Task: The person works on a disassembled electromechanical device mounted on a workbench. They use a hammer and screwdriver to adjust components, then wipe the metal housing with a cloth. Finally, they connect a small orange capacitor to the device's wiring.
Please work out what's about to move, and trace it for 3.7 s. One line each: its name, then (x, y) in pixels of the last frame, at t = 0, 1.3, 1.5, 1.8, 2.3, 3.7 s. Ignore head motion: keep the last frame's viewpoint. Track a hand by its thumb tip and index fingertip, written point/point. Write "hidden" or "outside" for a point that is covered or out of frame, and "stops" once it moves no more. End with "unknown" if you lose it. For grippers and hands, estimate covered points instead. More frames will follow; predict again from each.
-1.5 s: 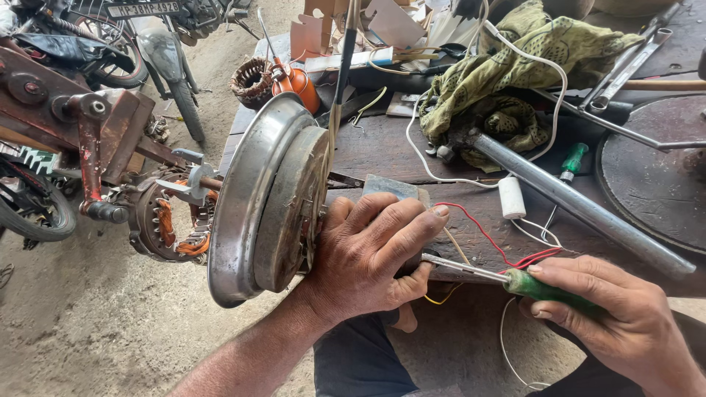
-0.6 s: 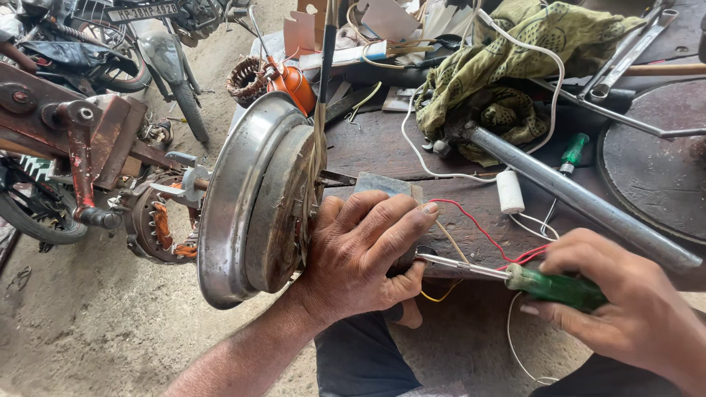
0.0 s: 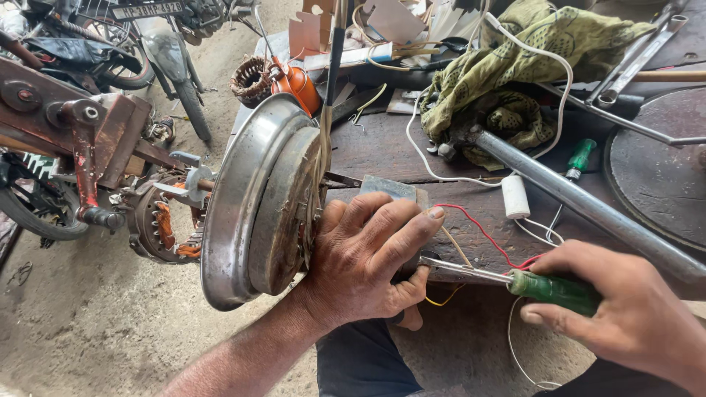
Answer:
large green-handled screwdriver: (523, 285) (503, 303) (510, 312) (507, 314) (505, 310) (507, 324)
electric motor assembly with steel dish: (296, 210) (274, 227) (273, 232) (272, 237) (272, 231) (256, 247)
left hand: (418, 267)/(439, 211) (390, 275)/(411, 236) (390, 285)/(409, 245) (396, 292)/(406, 238) (390, 276)/(407, 244) (386, 290)/(398, 250)
right hand: (529, 306)/(532, 266) (507, 320)/(510, 278) (514, 316)/(503, 311) (523, 339)/(529, 298) (508, 333)/(514, 295) (497, 346)/(505, 312)

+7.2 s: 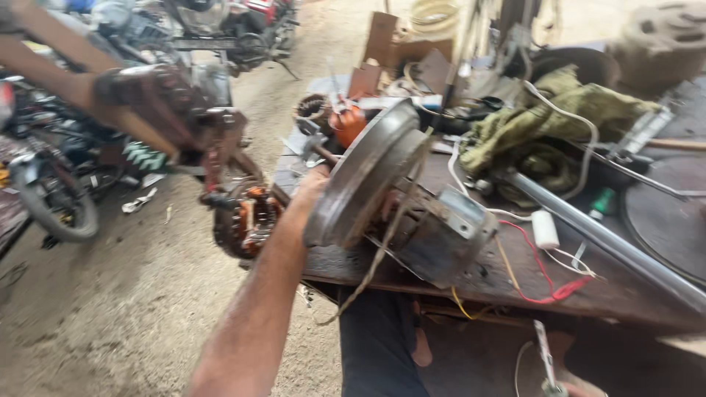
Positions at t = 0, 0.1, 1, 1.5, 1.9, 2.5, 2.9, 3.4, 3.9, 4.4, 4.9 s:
large green-handled screwdriver: hidden (553, 393) (544, 379) (557, 377) (559, 348) (549, 354) (538, 335) (530, 355) (532, 361) outside (533, 359)
left hand: (352, 164)/(358, 166) (350, 161)/(361, 163) (288, 201)/(304, 192) (372, 291)/(339, 275) (465, 302)/(431, 263) (497, 295)/(489, 183) (477, 282)/(481, 199) (474, 289)/(479, 210) (466, 292)/(480, 215) (465, 300)/(472, 221) (473, 289)/(473, 220)

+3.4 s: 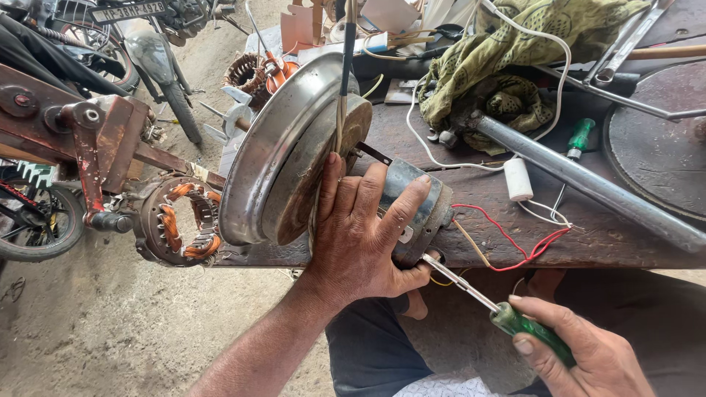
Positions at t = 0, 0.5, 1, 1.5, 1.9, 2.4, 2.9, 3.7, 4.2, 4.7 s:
large green-handled screwdriver: (505, 318) (506, 326) (533, 348) (504, 329) (526, 320) (524, 303) (504, 324) (503, 348) (549, 371) (539, 355)
electric motor assembly with steel dish: (322, 171) (323, 164) (322, 163) (324, 167) (319, 173) (333, 141) (324, 149) (316, 156) stops
white cylindrical capacitor: (517, 180) (517, 180) (517, 180) (517, 180) (517, 180) (517, 180) (517, 180) (491, 221) (468, 294) (448, 299)
left hand: (433, 267)/(423, 180) (424, 271)/(424, 186) (424, 280)/(418, 193) (429, 268)/(415, 195) (447, 250)/(409, 182) (426, 240)/(366, 188) (400, 255)/(344, 193) (424, 242)/(377, 175) (422, 236)/(379, 177) (420, 237)/(374, 180)
right hand: (518, 345)/(515, 303) (531, 363)/(512, 328) (553, 365)/(563, 357) (516, 360)/(511, 325) (541, 347)/(553, 319) (531, 326)/(549, 303) (518, 356)/(527, 322) (537, 367)/(524, 335) outside/(559, 355) (558, 380)/(555, 339)

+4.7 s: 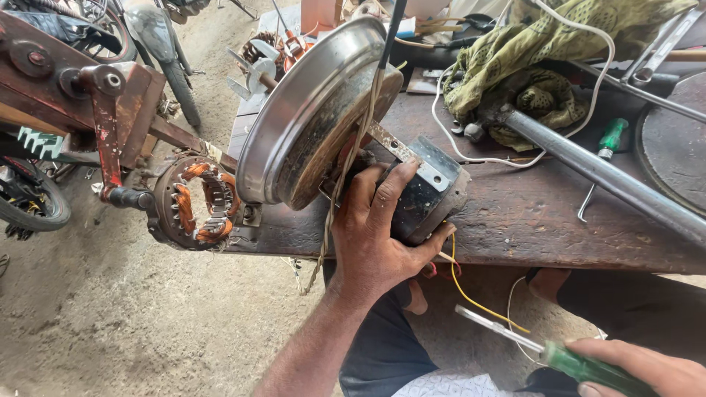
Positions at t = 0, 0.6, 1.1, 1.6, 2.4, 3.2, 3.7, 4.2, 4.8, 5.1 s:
large green-handled screwdriver: (554, 355) (509, 309) (511, 308) (523, 319) (510, 298) (529, 289) (529, 300) (566, 267) (526, 307) (520, 311)
electric motor assembly with steel dish: (346, 141) (346, 141) (346, 139) (345, 133) (346, 144) (340, 140) (333, 140) (366, 117) (343, 144) (348, 145)
white cylindrical capacitor: (474, 295) (447, 302) stops
left hand: (454, 231)/(416, 167) (457, 233)/(416, 164) (455, 230)/(416, 160) (452, 225)/(433, 169) (458, 233)/(422, 162) (500, 218)/(457, 135) (470, 221)/(456, 133) (446, 236)/(437, 168) (453, 250)/(411, 169) (459, 245)/(414, 166)
right hand: (573, 381)/(570, 340) (524, 344)/(533, 311) (523, 342)/(522, 309) (542, 360)/(527, 332) (519, 328)/(528, 295) (530, 312)/(536, 283) (531, 317)/(538, 292) (564, 288)/(573, 262) (528, 333)/(549, 305) (528, 341)/(540, 315)

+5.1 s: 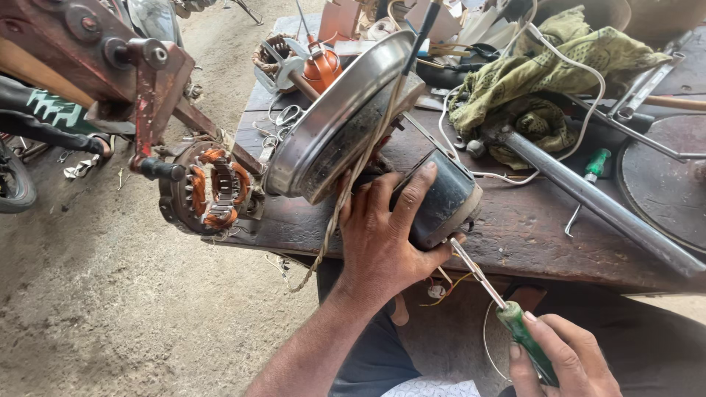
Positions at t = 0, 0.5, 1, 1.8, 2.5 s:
large green-handled screwdriver: (510, 314) (511, 308) (508, 315) (533, 319) (563, 246)
left hand: (461, 247)/(430, 167) (457, 247)/(406, 167) (452, 243)/(406, 168) (466, 274)/(435, 172) (434, 259)/(398, 203)
right hand: (515, 343)/(529, 317) (513, 337)/(524, 311) (514, 337)/(517, 315) (534, 340)/(543, 314) (565, 264)/(580, 241)

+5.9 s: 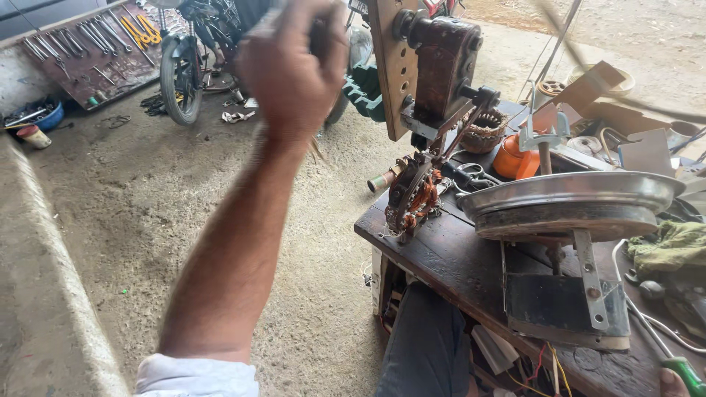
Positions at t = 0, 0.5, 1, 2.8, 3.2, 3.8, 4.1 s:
large green-handled screwdriver: hidden (685, 372) (683, 376) outside stops
electric motor assembly with steel dish: (565, 234) (565, 234) (565, 234) (563, 237) (568, 247) (600, 246) (587, 242)
twisted beige power cable with black tape: (557, 33) (524, 58) (511, 40) stops
left hand: (338, 10)/(333, 17) (383, 69)/(361, 57) (427, 137)/(413, 112) (562, 203)/(533, 207) (567, 209)/(545, 206) (661, 213)/(655, 172) (528, 182)/(534, 187)

